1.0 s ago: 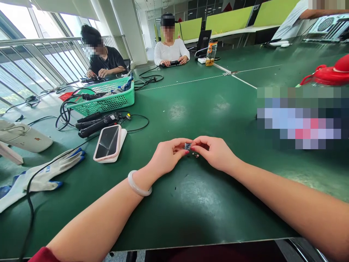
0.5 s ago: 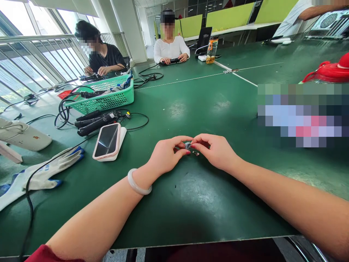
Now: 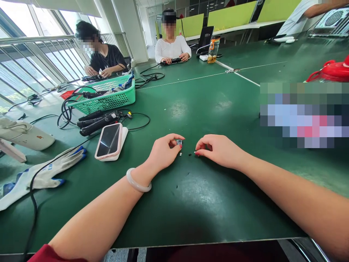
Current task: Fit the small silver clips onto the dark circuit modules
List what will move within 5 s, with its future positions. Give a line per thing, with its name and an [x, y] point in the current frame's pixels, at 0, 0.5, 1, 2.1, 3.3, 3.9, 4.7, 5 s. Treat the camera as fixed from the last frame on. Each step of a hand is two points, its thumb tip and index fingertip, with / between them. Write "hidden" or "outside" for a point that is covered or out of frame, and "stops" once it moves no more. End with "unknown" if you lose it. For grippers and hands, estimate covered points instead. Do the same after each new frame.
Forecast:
small dark circuit module: [179, 142] [185, 146] [183, 145] [187, 150] [183, 148] [186, 152] [186, 146] [187, 144]
small silver clip: [195, 154] [194, 155] [193, 156] hidden hidden hidden [191, 143] hidden
left hand: [181, 145]/[184, 140] [188, 150]/[189, 144] [185, 150]/[187, 141] [190, 156]/[186, 148] [185, 152]/[183, 146] [191, 158]/[187, 151] [193, 154]/[185, 146] [192, 151]/[185, 144]
right hand: [195, 152]/[198, 153] [197, 151]/[200, 155] [197, 153]/[197, 157] [196, 149]/[195, 154] [190, 155]/[192, 158] [191, 152]/[191, 154] [192, 146]/[192, 147] [193, 143]/[193, 145]

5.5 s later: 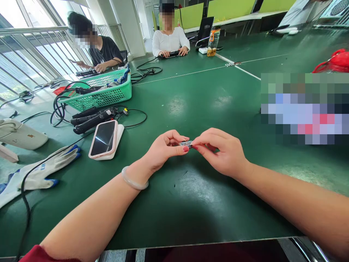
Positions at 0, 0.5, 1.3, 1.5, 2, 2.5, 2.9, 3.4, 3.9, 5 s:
small silver clip: [187, 158] [187, 158] [192, 151] [195, 148] [193, 144] hidden hidden hidden hidden hidden
left hand: [190, 150]/[181, 144] [189, 148]/[181, 142] [190, 151]/[184, 144] [190, 153]/[184, 145] [191, 157]/[183, 148] [192, 157]/[184, 148] [190, 151]/[188, 142] [170, 140]/[175, 135] [135, 136]/[137, 134] [187, 143]/[188, 132]
right hand: [195, 144]/[191, 146] [196, 143]/[194, 143] [194, 149]/[197, 151] [199, 147]/[197, 148] [199, 142]/[198, 146] [193, 146]/[189, 147] [190, 150]/[192, 148] [190, 147]/[197, 149] [196, 142]/[201, 148] [190, 151]/[186, 146]

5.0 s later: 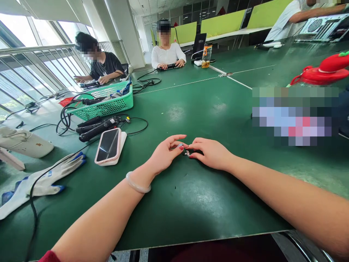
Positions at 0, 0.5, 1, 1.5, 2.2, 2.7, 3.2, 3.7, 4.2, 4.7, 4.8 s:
small silver clip: [187, 153] [189, 153] [191, 155] [193, 147] [191, 143] hidden hidden hidden hidden hidden hidden
left hand: [186, 147]/[187, 137] [180, 143]/[184, 141] [179, 146]/[183, 140] [180, 148]/[186, 142] [189, 153]/[192, 142] [188, 154]/[193, 142] [186, 151]/[187, 145] [186, 153]/[186, 147] [192, 158]/[186, 151] [190, 155]/[182, 149] [189, 156]/[182, 150]
right hand: [189, 155]/[185, 151] [191, 151]/[190, 155] [194, 150]/[191, 150] [197, 144]/[193, 148] [190, 143]/[188, 147] [188, 147]/[188, 150] [195, 151]/[196, 154] [195, 147]/[195, 151] [190, 151]/[190, 152] [195, 146]/[195, 149] [195, 145]/[195, 148]

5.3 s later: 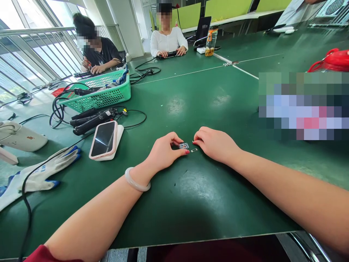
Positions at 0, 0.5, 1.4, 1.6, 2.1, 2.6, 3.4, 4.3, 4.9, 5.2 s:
small dark circuit module: [184, 146] [185, 147] [177, 139] [180, 139] [183, 141] [182, 139] [184, 142] [184, 146] [185, 143] [185, 143]
left hand: [189, 152]/[182, 145] [192, 154]/[182, 148] [183, 143]/[175, 138] [186, 145]/[176, 139] [190, 147]/[180, 141] [188, 144]/[179, 140] [189, 149]/[182, 142] [193, 155]/[184, 147] [190, 148]/[185, 140] [191, 147]/[193, 138]
right hand: [196, 140]/[197, 143] [191, 143]/[190, 146] [183, 154]/[182, 157] [189, 141]/[186, 142] [191, 141]/[187, 141] [195, 149]/[194, 148] [197, 141]/[197, 146] [192, 145]/[190, 149] [190, 147]/[190, 143] [187, 147]/[192, 147]

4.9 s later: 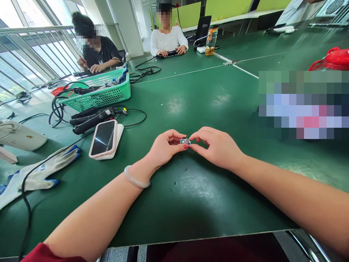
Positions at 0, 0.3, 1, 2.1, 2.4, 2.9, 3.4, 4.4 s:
small dark circuit module: hidden hidden hidden hidden [179, 134] [177, 137] [181, 137] [187, 141]
left hand: [190, 147]/[185, 139] [191, 146]/[193, 136] [155, 132]/[159, 126] [150, 128]/[152, 124] [184, 136]/[187, 130] [181, 136]/[186, 134] [183, 142]/[186, 132] [188, 145]/[194, 134]
right hand: [191, 145]/[190, 141] [187, 146]/[192, 145] [194, 136]/[197, 137] [195, 140]/[193, 140] [189, 151]/[186, 141] [188, 150]/[183, 147] [194, 140]/[188, 141] [191, 141]/[191, 144]

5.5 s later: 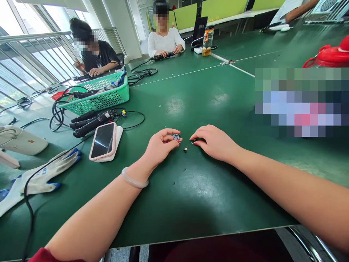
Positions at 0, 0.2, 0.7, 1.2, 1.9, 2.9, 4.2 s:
right hand: [195, 141]/[191, 142] [190, 144]/[192, 148] [186, 150]/[185, 152] [188, 147]/[189, 151] [189, 146]/[190, 150] [191, 148]/[191, 151] [192, 145]/[190, 150]

